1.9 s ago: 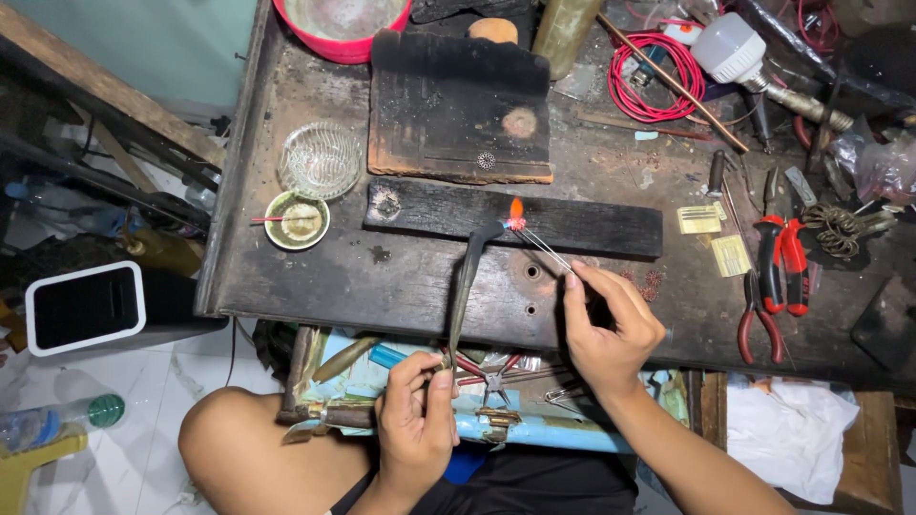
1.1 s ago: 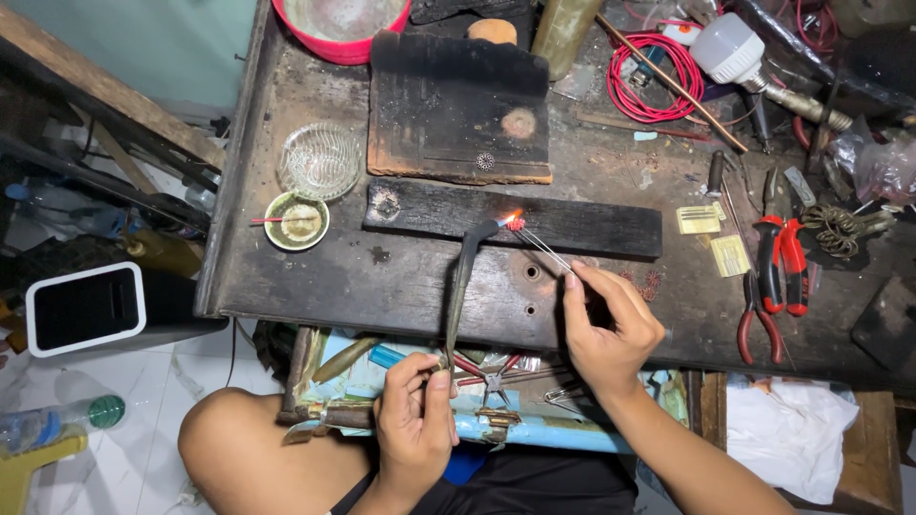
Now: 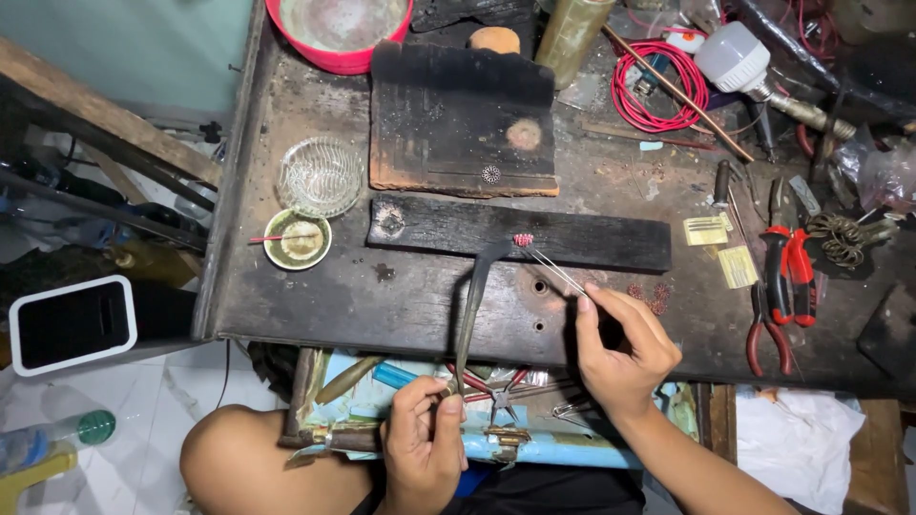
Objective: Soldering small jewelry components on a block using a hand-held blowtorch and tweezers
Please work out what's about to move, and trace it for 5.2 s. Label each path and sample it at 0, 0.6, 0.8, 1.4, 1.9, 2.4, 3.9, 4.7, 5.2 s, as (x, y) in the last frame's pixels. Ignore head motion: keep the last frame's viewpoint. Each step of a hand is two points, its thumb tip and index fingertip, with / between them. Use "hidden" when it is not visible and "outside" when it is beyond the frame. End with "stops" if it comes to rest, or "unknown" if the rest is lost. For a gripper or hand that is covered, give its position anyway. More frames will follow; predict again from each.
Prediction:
hand-held blowtorch with bent neck: (464, 338) (404, 364) (380, 376) (548, 387) (567, 394) (555, 389) (466, 347) stops
metal tweezers: (561, 275) (554, 319) (551, 327) (563, 347) (563, 347) (563, 347) (603, 290) (579, 297) (565, 295)
blue lighter: (395, 376) (395, 376) (395, 376) (448, 375) (503, 373) (526, 341) hidden hidden hidden
left hand: (451, 404)/(446, 383) (412, 440)/(408, 420) (399, 448)/(393, 429) (410, 410)/(415, 383) (523, 380)/(532, 382) (530, 327)/(552, 372) (455, 417)/(456, 395) stops
right hand: (586, 295)/(589, 288) (580, 331)/(578, 330) (568, 343)/(576, 324) (528, 480)/(528, 422) (544, 496)/(573, 445) (528, 486)/(565, 428) (606, 301)/(604, 281) (588, 308)/(596, 304) (575, 310)/(582, 310)

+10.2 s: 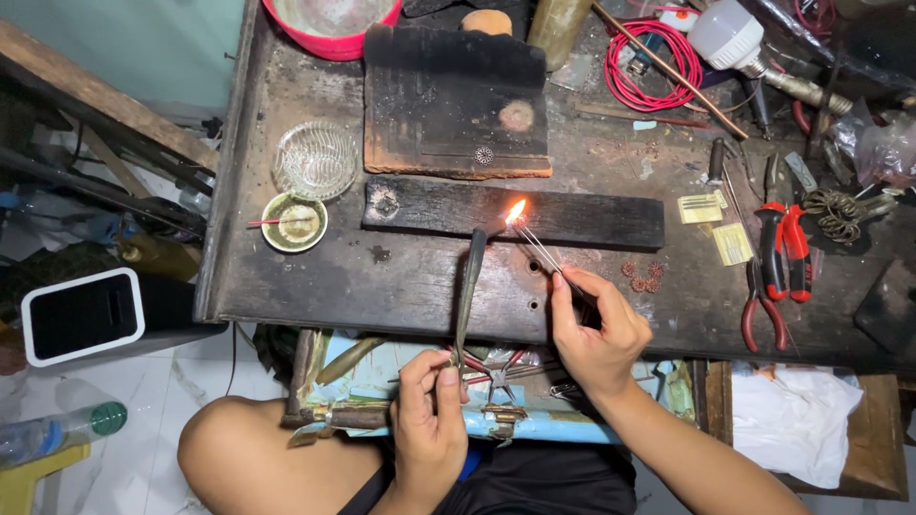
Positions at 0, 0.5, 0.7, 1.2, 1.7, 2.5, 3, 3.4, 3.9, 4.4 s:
metal tweezers: (548, 257) (549, 258) (549, 258) (549, 258) (549, 257) (543, 274) (539, 284) (527, 283) (465, 180) (472, 180)
left hand: (449, 378)/(447, 358) (449, 377)/(449, 357) (450, 376)/(448, 356) (449, 376)/(449, 356) (447, 379)/(444, 356) (188, 162)/(206, 165) (458, 333)/(467, 323) (538, 298)/(545, 286) (452, 176)/(459, 176) (464, 175)/(465, 178)
right hand: (563, 277)/(568, 274) (563, 277)/(568, 272) (563, 277)/(568, 272) (563, 277)/(568, 272) (562, 277)/(568, 273) (556, 287)/(561, 294) (549, 302)/(558, 323) (540, 307)/(547, 325) (541, 314)/(551, 301) (538, 311)/(547, 300)

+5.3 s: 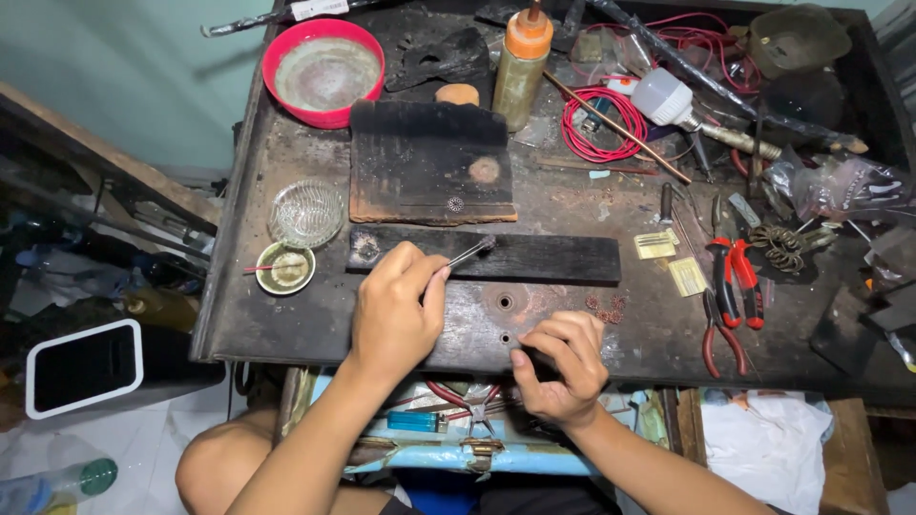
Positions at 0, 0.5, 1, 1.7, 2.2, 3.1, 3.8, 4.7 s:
metal tweezers: (455, 260) (460, 275) (466, 276) (545, 316) (559, 337) (554, 342) (564, 354) (557, 348)
small round filigree jewelry piece: (487, 242) (486, 261) (486, 260) (524, 282) (537, 320) (521, 319) (535, 339) (529, 325)
left hand: (441, 269)/(446, 266) (430, 286)/(445, 288) (438, 283)/(449, 305) (555, 334)/(548, 343) (569, 347)/(558, 355) (571, 360)/(559, 362) (577, 365)/(573, 361) (577, 364)/(567, 369)
right hand: (516, 351)/(522, 344) (516, 353)/(526, 349) (514, 353)/(523, 351) (572, 365)/(567, 331) (583, 384)/(580, 347) (582, 390)/(580, 357) (590, 392)/(591, 366) (592, 396)/(591, 368)

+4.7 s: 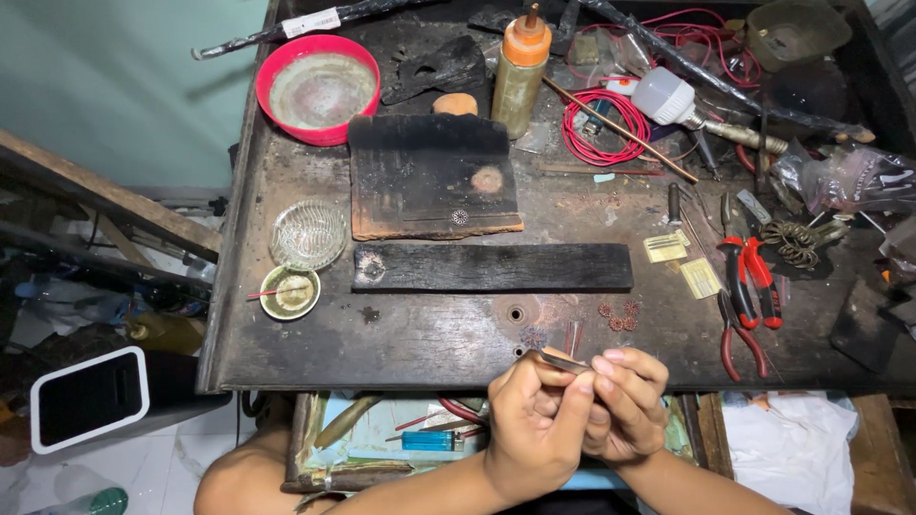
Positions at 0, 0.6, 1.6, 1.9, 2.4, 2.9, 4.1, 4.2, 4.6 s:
metal tweezers: (563, 363) (565, 364) (563, 362) (538, 344) (456, 276) (459, 282) (457, 282) (458, 282) (470, 294)
small round filigree jewelry piece: (532, 339) (531, 336) (527, 334) (515, 313) (495, 255) (495, 280) (498, 279) (494, 279) (496, 286)
left hand: (584, 382)/(574, 387) (584, 381)/(577, 391) (582, 379)/(574, 388) (558, 366)/(550, 378) (438, 280)/(449, 283) (442, 276)/(451, 283) (437, 279)/(441, 278) (441, 282)/(446, 281) (457, 291)/(459, 290)
right hand: (601, 411)/(599, 382) (604, 415)/(600, 385) (602, 414)/(596, 383) (574, 402)/(571, 368) (562, 375)/(558, 343) (560, 373)/(555, 346) (553, 371)/(546, 348) stops

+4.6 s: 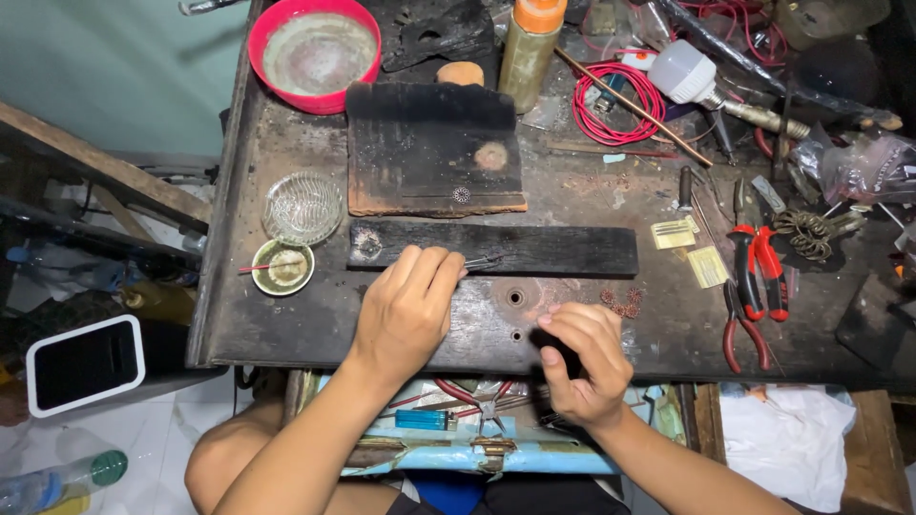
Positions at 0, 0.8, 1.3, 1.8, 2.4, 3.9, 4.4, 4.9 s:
metal tweezers: (468, 266) (470, 268) (451, 258) (459, 252) (455, 248) stops
left hand: (454, 263)/(457, 262) (439, 268)/(456, 268) (428, 259)/(437, 260) (438, 251)/(448, 255) (427, 251)/(446, 254) (442, 242)/(445, 246) stops

